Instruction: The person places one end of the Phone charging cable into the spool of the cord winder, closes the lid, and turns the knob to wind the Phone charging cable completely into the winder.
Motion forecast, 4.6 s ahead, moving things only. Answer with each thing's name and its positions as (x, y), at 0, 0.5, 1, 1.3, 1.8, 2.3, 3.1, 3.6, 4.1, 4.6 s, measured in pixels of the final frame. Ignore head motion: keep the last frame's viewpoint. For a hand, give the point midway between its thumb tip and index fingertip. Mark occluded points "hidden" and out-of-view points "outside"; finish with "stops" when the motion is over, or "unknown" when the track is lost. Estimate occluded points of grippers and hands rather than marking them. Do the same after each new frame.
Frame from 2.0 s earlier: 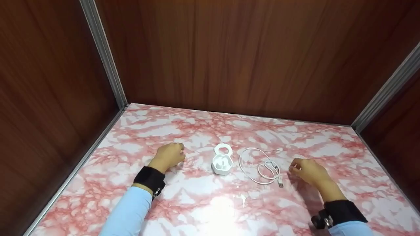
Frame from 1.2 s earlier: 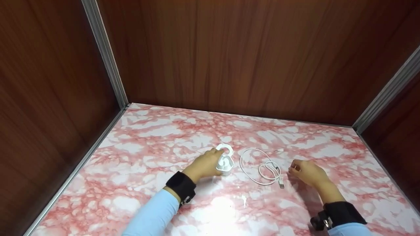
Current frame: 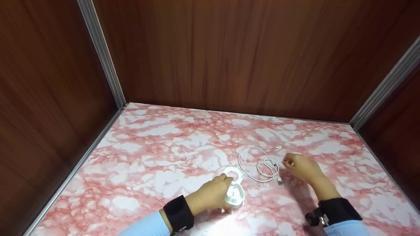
white phone charging cable: (259, 165) (259, 165) (259, 165) (259, 165) (259, 165) (259, 165) (241, 152) (232, 142) (241, 128) (240, 132)
left hand: (235, 193) (235, 194) (234, 195) (234, 196) (234, 194) (234, 194) (250, 167) (227, 145) (205, 127) (191, 129)
right hand: (286, 162) (238, 189) (234, 192) (234, 191) (266, 170) (285, 172) (258, 136) (301, 120) (334, 125) (347, 131)

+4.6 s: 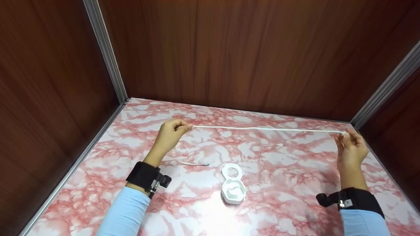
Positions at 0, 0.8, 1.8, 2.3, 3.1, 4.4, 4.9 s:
white phone charging cable: (243, 128) (254, 144) (248, 159) (236, 160) (225, 148) (214, 156) (214, 156)
left hand: (194, 124) (153, 131) (150, 135) (204, 138) (228, 148) (227, 177) (228, 181)
right hand: (349, 129) (381, 152) (367, 147) (310, 121) (300, 139) (238, 187) (237, 188)

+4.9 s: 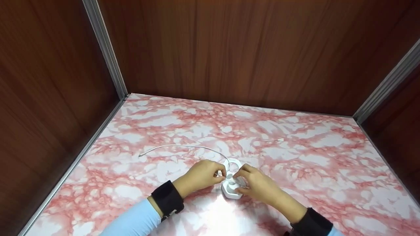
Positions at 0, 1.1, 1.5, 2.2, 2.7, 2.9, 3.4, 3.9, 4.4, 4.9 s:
left hand: (228, 176) (226, 178) (222, 180) (221, 181) (228, 166) (236, 159) (239, 159) (241, 148) (242, 167) (253, 190)
right hand: (238, 183) (238, 182) (238, 182) (238, 182) (240, 180) (239, 183) (239, 183) (241, 184) (247, 191) (252, 189)

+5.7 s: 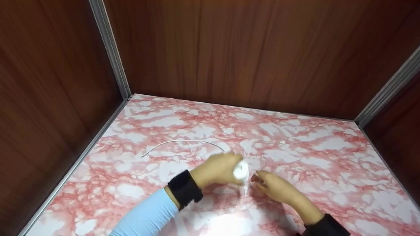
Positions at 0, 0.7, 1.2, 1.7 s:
white cord winder: (240, 171) (253, 128) (257, 107) hidden
white phone charging cable: (216, 146) (237, 172) (260, 141) hidden
left hand: (245, 171) (261, 126) (264, 103) unknown
right hand: (256, 181) (251, 168) (249, 167) unknown

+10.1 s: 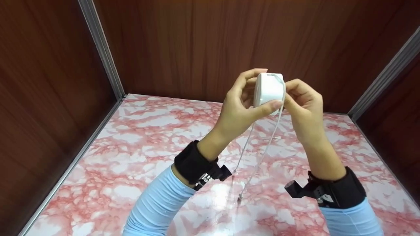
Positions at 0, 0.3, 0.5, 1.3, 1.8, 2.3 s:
right hand: (280, 90) (280, 91) (282, 92) (280, 98) (284, 98) unknown

